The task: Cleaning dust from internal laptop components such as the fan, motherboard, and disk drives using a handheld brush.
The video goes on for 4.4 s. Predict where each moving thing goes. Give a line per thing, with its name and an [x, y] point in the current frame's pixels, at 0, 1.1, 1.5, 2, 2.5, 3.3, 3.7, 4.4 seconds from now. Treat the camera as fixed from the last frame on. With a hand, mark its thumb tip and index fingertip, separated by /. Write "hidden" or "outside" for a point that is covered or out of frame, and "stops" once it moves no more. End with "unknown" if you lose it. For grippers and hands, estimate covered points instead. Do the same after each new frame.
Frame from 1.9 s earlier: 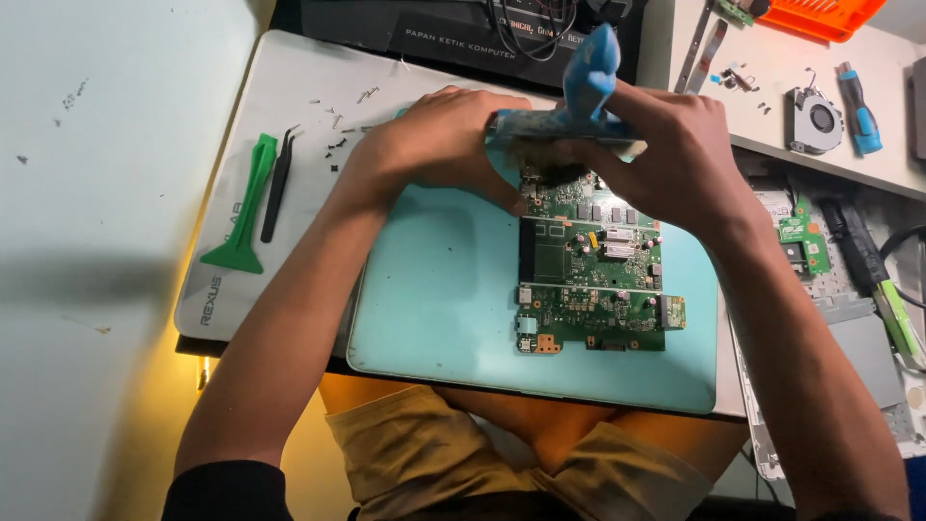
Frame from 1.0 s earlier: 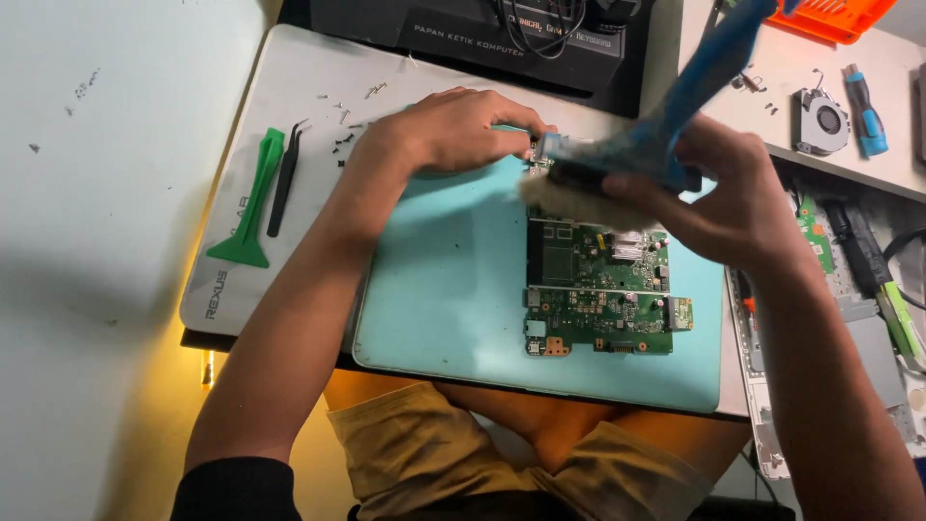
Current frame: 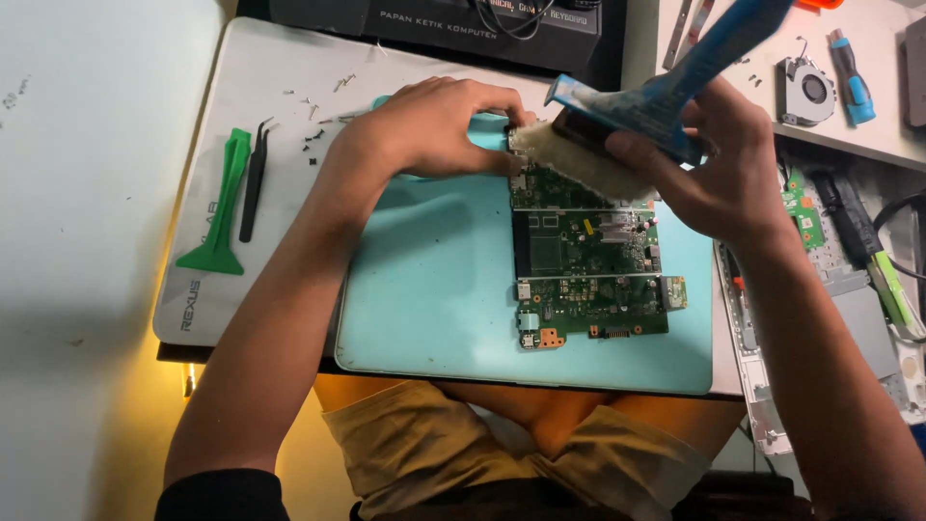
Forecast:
blue-handled paintbrush: [651, 109] [588, 222] [646, 292] [702, 311] [767, 291] [785, 258] [630, 256] [717, 206]
left hand: [505, 175]/[519, 129] [502, 170]/[516, 123] [504, 167]/[516, 118] [508, 169]/[519, 116] [509, 207]/[511, 120] [515, 209]/[516, 120] [513, 206]/[515, 116] [518, 316]/[547, 138]
right hand: [614, 151]/[636, 114] [596, 238]/[596, 208] [601, 334]/[631, 304] [659, 339]/[695, 311] [727, 305]/[781, 286] [735, 269]/[779, 234] [587, 298]/[613, 259] [683, 219]/[715, 200]

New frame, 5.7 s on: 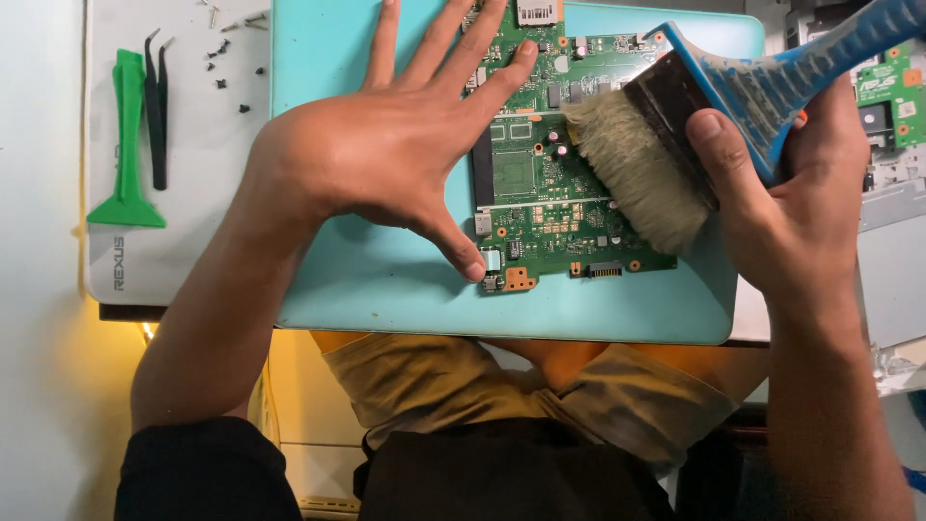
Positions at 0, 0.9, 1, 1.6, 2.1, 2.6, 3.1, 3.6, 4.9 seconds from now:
blue-handled paintbrush: [760, 94] [758, 93] [761, 94] [859, 91] [882, 218] [892, 188] [712, 64] [591, 78] [564, 125]
small square Wi-Fi card: [692, 224] [692, 224] [692, 224] [692, 224] [692, 224] [692, 224] [692, 224] [692, 224] [686, 242]
left hand: [465, 286]/[522, 43] [490, 274]/[518, 42] [492, 272]/[519, 45] [520, 227]/[526, 59] [513, 228]/[535, 59] [521, 222]/[542, 57] [521, 217]/[547, 19] [597, 193]/[586, 43] [543, 237]/[552, 105]
right hand: [706, 120]/[750, 75] [702, 119]/[745, 74] [702, 120]/[745, 73] [809, 97]/[887, 53] [806, 250]/[873, 208] [808, 194]/[889, 152] [659, 116]/[703, 44] [735, 209]/[735, 162] [691, 256]/[693, 227]

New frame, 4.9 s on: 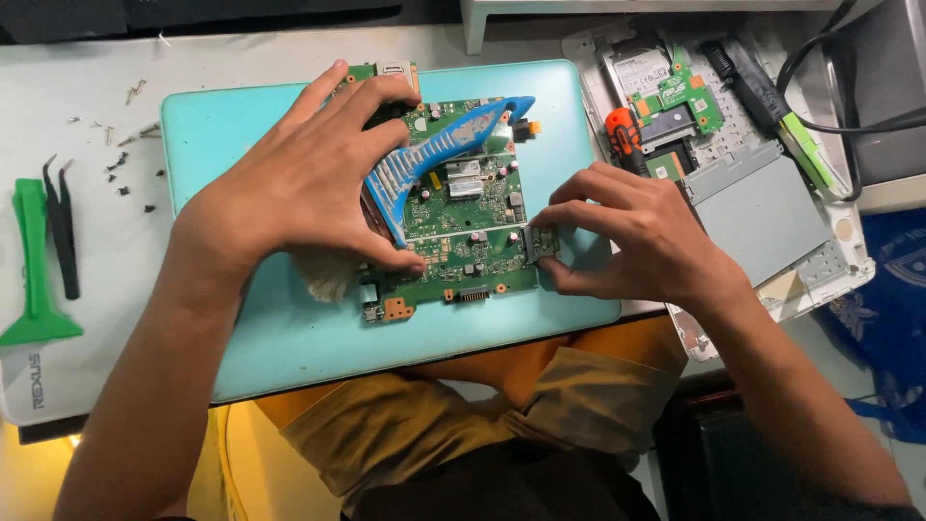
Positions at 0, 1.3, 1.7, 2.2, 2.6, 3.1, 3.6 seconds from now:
blue-handled paintbrush: [405, 171] [399, 164] [381, 151] [338, 117] [357, 101] [545, 160] [318, 389]
small square Wi-Fi card: [544, 240] [651, 0] outside outside outside stops
left hand: [417, 267]/[392, 157] [417, 260]/[413, 132] [410, 244]/[404, 113] [395, 213]/[368, 94] [437, 197]/[357, 7] [407, 152]/[367, 53] [408, 152]/[369, 62]
right hand: [553, 250]/[540, 226] [642, 29]/outside [558, 11]/outside [560, 15]/outside [386, 227]/[362, 67] [549, 228]/[563, 154] [371, 440]/[352, 379]

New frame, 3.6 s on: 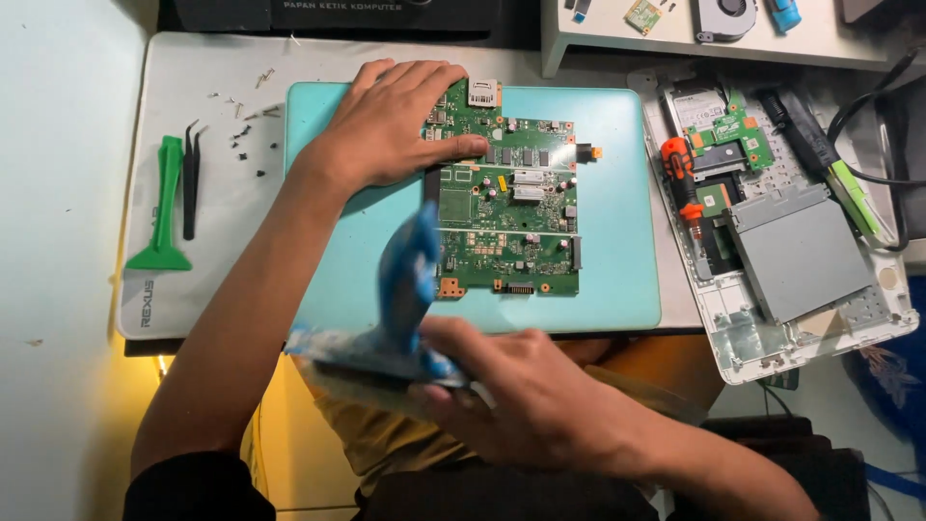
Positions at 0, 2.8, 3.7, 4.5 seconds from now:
blue-handled paintbrush: [391, 340] outside [684, 207] [595, 73]
large green laptop motherboard: [502, 195] outside [488, 229] [501, 244]
left hand: [485, 153]/[460, 71] outside [484, 305]/[508, 285] [476, 310]/[503, 274]
right hand: [429, 395]/[423, 336] outside/[285, 493] [636, 252]/[689, 178] [559, 81]/[631, 19]

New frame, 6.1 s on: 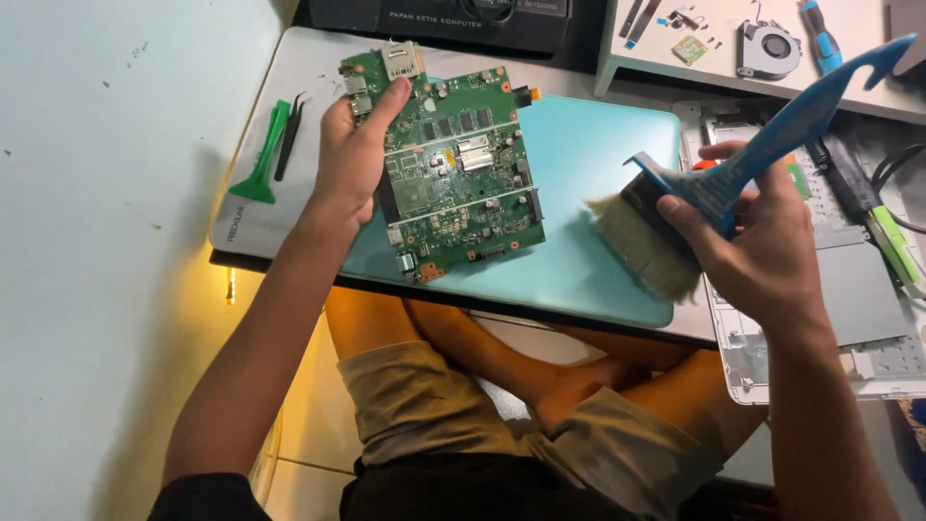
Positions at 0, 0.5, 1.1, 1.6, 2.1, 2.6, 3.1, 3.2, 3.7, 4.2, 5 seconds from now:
blue-handled paintbrush: [712, 188] [708, 204] [719, 326] [878, 413] [873, 455] [863, 450] [846, 444] [843, 443] [885, 340] [749, 248] [642, 255]
large green laptop motherboard: [451, 166] [447, 162] [419, 186] [452, 182] stops
small green drive connector board: [793, 177] [793, 177] [793, 177] [793, 177] [793, 177] [795, 187] [841, 169] [884, 163] [691, 221] [606, 210] [606, 160]
left hand: [401, 91]/[404, 95] [436, 108]/[419, 98] [425, 131]/[383, 78] [812, 283]/[834, 247] [750, 215]/[765, 120] [759, 209]/[767, 166] [816, 177]/[796, 160] [862, 177]/[843, 158] [686, 238]/[697, 245] [603, 243]/[610, 234] [599, 176]/[630, 188]
right hand: [670, 209]/[703, 155] [668, 224]/[701, 184] [683, 340]/[706, 296] [843, 431]/[887, 393] [840, 465]/[870, 431] [827, 458]/[850, 425] [815, 454]/[838, 419] [813, 452]/[834, 418] [838, 341]/[925, 322] [715, 259]/[799, 239] [629, 272]/[657, 246]

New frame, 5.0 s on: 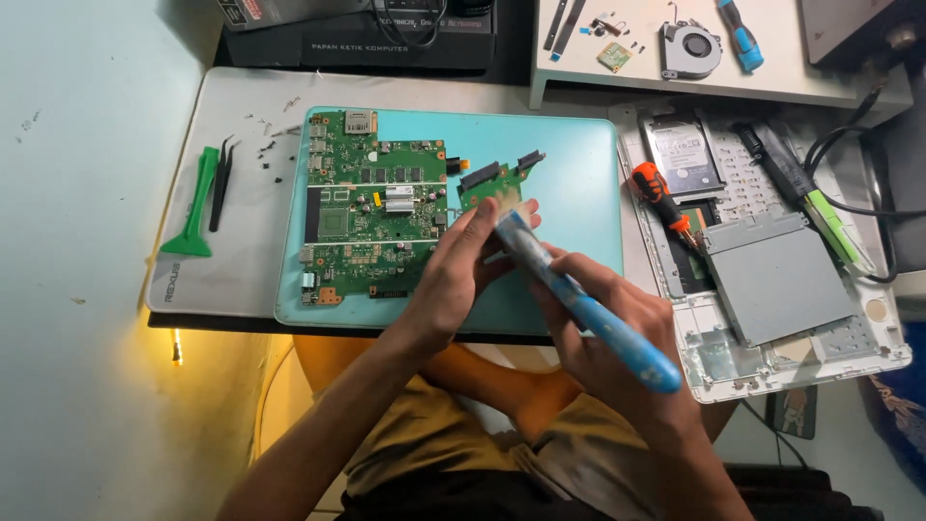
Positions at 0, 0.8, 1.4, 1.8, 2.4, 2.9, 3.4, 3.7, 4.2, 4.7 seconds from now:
blue-handled paintbrush: [550, 275] [610, 306] [663, 220] [659, 221] [581, 242] [534, 293] [529, 285] [560, 262] [543, 293] [562, 251]
small green drive connector board: [496, 185] [505, 210] [541, 249] [529, 242] [490, 212] [495, 202] [500, 199] [546, 213] [500, 200] [519, 177]
left hand: [483, 205]/[538, 205] [489, 205]/[556, 231] [510, 220]/[501, 292] [497, 209]/[531, 269] [467, 197]/[511, 177] [396, 178]/[507, 157] [406, 174]/[509, 168] [417, 179]/[536, 178] [406, 174]/[495, 149] [458, 188]/[502, 162]
right hand: [543, 292]/[560, 266] [590, 328]/[638, 277] [629, 237]/[668, 199] [627, 237]/[667, 199] [565, 250]/[591, 220] [539, 321]/[534, 287] [529, 308]/[523, 269] [531, 271]/[560, 237] [514, 302]/[538, 260] [537, 270]/[561, 225]

